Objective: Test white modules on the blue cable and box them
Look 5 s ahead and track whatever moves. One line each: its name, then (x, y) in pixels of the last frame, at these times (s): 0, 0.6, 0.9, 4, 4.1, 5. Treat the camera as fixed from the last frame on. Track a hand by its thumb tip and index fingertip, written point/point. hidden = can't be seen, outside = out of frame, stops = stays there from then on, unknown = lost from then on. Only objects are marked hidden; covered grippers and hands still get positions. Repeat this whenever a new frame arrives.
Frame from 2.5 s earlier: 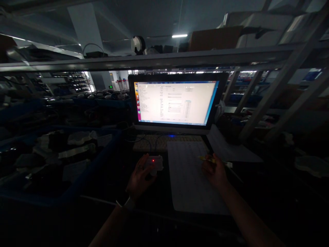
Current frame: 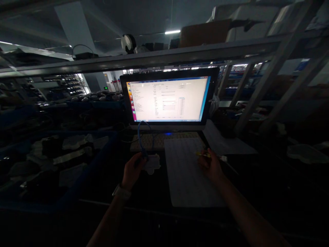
blue cable: (140, 130) (141, 129) (141, 129) (140, 132) (136, 132) (118, 140)
yellow marker pen: (204, 155) (208, 154) (260, 165) (273, 176) (273, 177) (276, 177)
left hand: (145, 159)/(144, 154) (144, 161)/(143, 156) (144, 161)/(143, 156) (144, 161)/(144, 156) (142, 160)/(140, 155) (135, 158)/(130, 155)
right hand: (207, 149)/(203, 155) (214, 151)/(212, 155) (242, 162)/(248, 152) (258, 171)/(261, 162) stops

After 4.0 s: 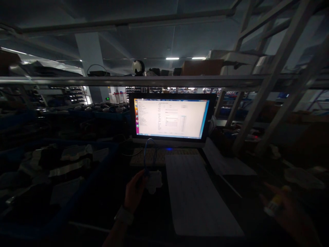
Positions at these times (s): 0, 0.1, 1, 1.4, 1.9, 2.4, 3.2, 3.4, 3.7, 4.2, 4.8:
blue cable: (145, 146) (142, 146) (121, 153) stops
left hand: (146, 178)/(145, 171) (144, 176)/(142, 171) (136, 173)/(131, 170) stops

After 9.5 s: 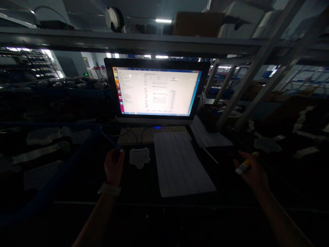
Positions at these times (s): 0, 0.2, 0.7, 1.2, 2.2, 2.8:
yellow marker pen: (246, 164) (246, 164) (211, 162) (186, 160) (186, 143) (184, 143)
right hand: (234, 160)/(238, 153) (234, 160)/(238, 153) (202, 160)/(203, 151) (181, 162)/(180, 151) (174, 143)/(175, 145) (175, 146)/(178, 149)

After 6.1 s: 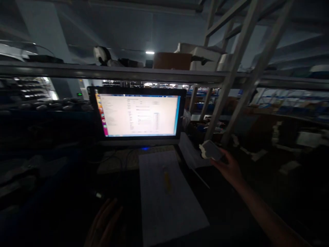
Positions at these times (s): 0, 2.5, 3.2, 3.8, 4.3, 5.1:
left hand: (119, 225)/(123, 209) (121, 199)/(123, 191) stops
right hand: (210, 159)/(215, 150) (195, 158)/(193, 168) (193, 160)/(193, 169) stops

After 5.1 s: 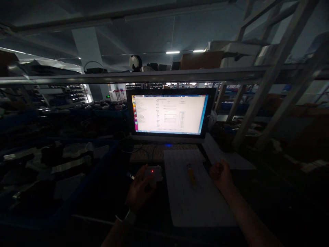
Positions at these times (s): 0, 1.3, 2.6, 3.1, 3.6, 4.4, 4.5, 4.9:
blue cable: (123, 163) (123, 163) (126, 140) (143, 141) (143, 140) (146, 142) stops
left hand: (152, 184)/(154, 176) (152, 185)/(154, 174) (138, 167)/(136, 163) (147, 169)/(145, 164) (146, 170)/(144, 165) stops
right hand: (219, 158)/(220, 168) (219, 159)/(219, 168) (219, 158)/(218, 167) (220, 158)/(218, 167) (260, 169)/(262, 174) (256, 190)/(253, 180) (256, 190)/(253, 180) (258, 190)/(259, 179)

